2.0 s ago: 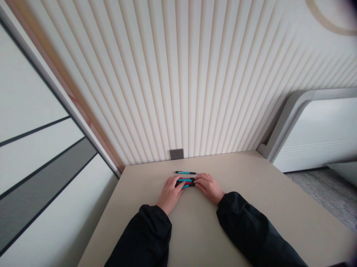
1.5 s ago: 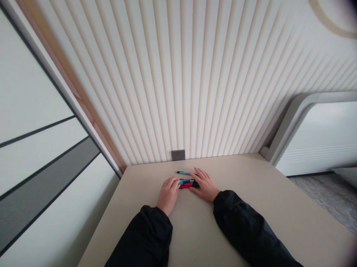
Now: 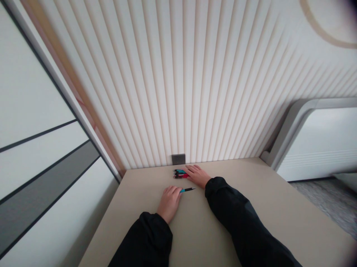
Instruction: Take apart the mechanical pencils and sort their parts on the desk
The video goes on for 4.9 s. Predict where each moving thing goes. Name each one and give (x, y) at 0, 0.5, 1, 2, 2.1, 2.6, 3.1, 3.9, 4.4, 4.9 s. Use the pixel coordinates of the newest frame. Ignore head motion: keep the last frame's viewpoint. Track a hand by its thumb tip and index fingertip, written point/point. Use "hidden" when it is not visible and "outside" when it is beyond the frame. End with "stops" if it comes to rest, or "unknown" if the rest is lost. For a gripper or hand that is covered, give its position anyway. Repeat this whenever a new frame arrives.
blue mechanical pencil barrel: (182, 191) (184, 193) (186, 193) (186, 196) stops
black pencil grip: (189, 189) (190, 193) (191, 193) (191, 195) stops
left hand: (182, 193)/(184, 192) (182, 194)/(186, 193) (184, 196)/(186, 194) (186, 198)/(184, 200) stops
right hand: (188, 177)/(183, 170) (199, 190)/(196, 194) (197, 192)/(197, 200) (196, 195)/(193, 193) (197, 193)/(195, 198) (196, 195)/(195, 196) (196, 194)/(197, 203) (196, 195)/(196, 200) (195, 196)/(194, 197) (195, 197)/(193, 196)

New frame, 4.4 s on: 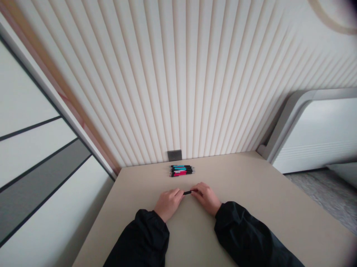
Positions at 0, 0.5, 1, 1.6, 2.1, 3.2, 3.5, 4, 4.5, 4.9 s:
small metal pencil tip: hidden hidden hidden (194, 187) (208, 175) (206, 177) stops
right hand: (192, 192)/(190, 193) (192, 193)/(189, 192) (193, 193)/(190, 193) (196, 187)/(193, 187) (208, 177)/(207, 175) (206, 180)/(202, 178) (197, 189)/(192, 187) (192, 194)/(190, 195) stops

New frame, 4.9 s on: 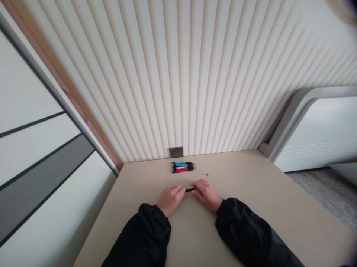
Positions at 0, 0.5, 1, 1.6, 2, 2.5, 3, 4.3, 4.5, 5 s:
black pencil grip: (190, 190) (191, 190) (201, 180) (197, 185) (195, 188) (200, 178) stops
small metal spring: hidden hidden hidden (186, 187) (186, 187) (186, 187) (186, 187) (190, 178) stops
thin white lead tube: hidden hidden (186, 183) (186, 183) (187, 186) (187, 186) (183, 181) (185, 184) (184, 186) (204, 189)
left hand: (185, 193)/(184, 193) (184, 192)/(185, 192) (180, 188)/(181, 189) (182, 187)/(181, 188) (182, 189)/(182, 190) (182, 189)/(181, 192) (179, 186)/(179, 187) (179, 188)/(180, 189) (179, 189)/(182, 188) (174, 185)/(176, 175)
right hand: (193, 192)/(191, 190) (194, 190)/(190, 190) (202, 179)/(200, 179) (197, 187)/(195, 185) (197, 189)/(196, 189) (200, 180)/(199, 178) (190, 186)/(189, 186) (192, 182)/(189, 180) (188, 187)/(187, 188) (212, 193)/(212, 198)

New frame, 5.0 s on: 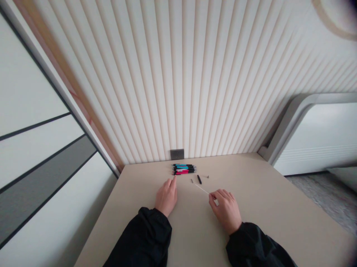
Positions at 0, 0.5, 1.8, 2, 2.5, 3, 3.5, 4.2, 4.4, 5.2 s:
blue mechanical pencil barrel: hidden hidden (174, 183) (174, 185) (173, 184) hidden hidden hidden hidden (184, 190)
thin white lead tube: (204, 191) (219, 190) (181, 184) (181, 184) (178, 183) (176, 183) (176, 182) (173, 184) stops
left hand: (174, 186)/(177, 177) (177, 187)/(182, 175) (174, 185)/(178, 179) (174, 186)/(177, 179) (174, 185)/(177, 180) (174, 187)/(176, 183) (176, 188)/(177, 189) (173, 190)/(177, 186) (175, 189)/(177, 185) (180, 188)/(180, 186)
right hand: (213, 195)/(212, 200) (227, 198)/(228, 204) (184, 190)/(185, 192) (183, 190)/(185, 193) (179, 189)/(179, 190) (190, 180)/(191, 183) (189, 181)/(189, 184) (194, 181)/(194, 182) (200, 185)/(199, 182) (189, 194)/(187, 192)

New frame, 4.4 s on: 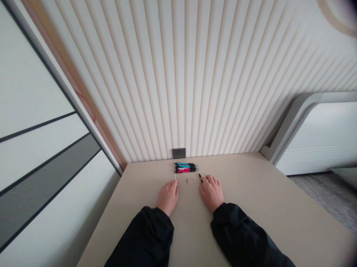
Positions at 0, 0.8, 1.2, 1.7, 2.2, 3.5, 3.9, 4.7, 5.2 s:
blue mechanical pencil barrel: hidden (186, 188) (192, 190) (198, 184) (198, 198) hidden (163, 184) stops
blue mechanical pencil: hidden hidden hidden hidden hidden (185, 168) (187, 168) (189, 172) (189, 190)
small white pencil part: hidden hidden hidden (189, 191) (162, 182) hidden hidden hidden hidden
left hand: (177, 188)/(179, 184) (182, 186)/(182, 184) (192, 196)/(193, 193) (189, 194)/(191, 188) (164, 183)/(165, 180) (155, 183)/(156, 183) (155, 183)/(156, 183) (163, 188)/(162, 185) (162, 189)/(162, 183)
right hand: (202, 183)/(200, 181) (191, 192)/(189, 190) (195, 186)/(193, 183) (203, 181)/(201, 179) (196, 188)/(194, 186) (161, 181)/(162, 181) (170, 171)/(171, 171) (190, 174)/(190, 173) (193, 192)/(191, 191)

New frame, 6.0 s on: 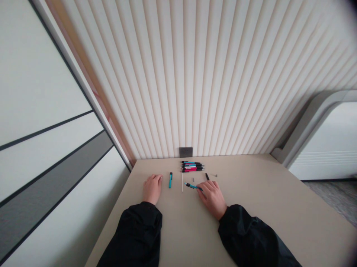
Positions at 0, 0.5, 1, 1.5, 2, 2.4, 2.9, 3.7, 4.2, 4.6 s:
blue mechanical pencil: (196, 187) (197, 190) (199, 192) (196, 190) (191, 192) (191, 192) (191, 192) (190, 191) (191, 192) (186, 187)
left hand: (161, 179)/(162, 177) (185, 190)/(188, 185) (192, 196)/(195, 190) (188, 192)/(190, 188) (188, 193)/(190, 192) (188, 194)/(190, 192) (188, 194)/(190, 192) (189, 194)/(190, 193) (189, 194)/(190, 194) (184, 190)/(185, 190)
right hand: (199, 189)/(197, 188) (202, 191)/(198, 190) (199, 195)/(196, 190) (199, 193)/(196, 189) (201, 190)/(202, 198) (199, 193)/(197, 189) (200, 192)/(198, 189) (199, 193)/(197, 191) (200, 193)/(198, 192) (203, 189)/(200, 188)

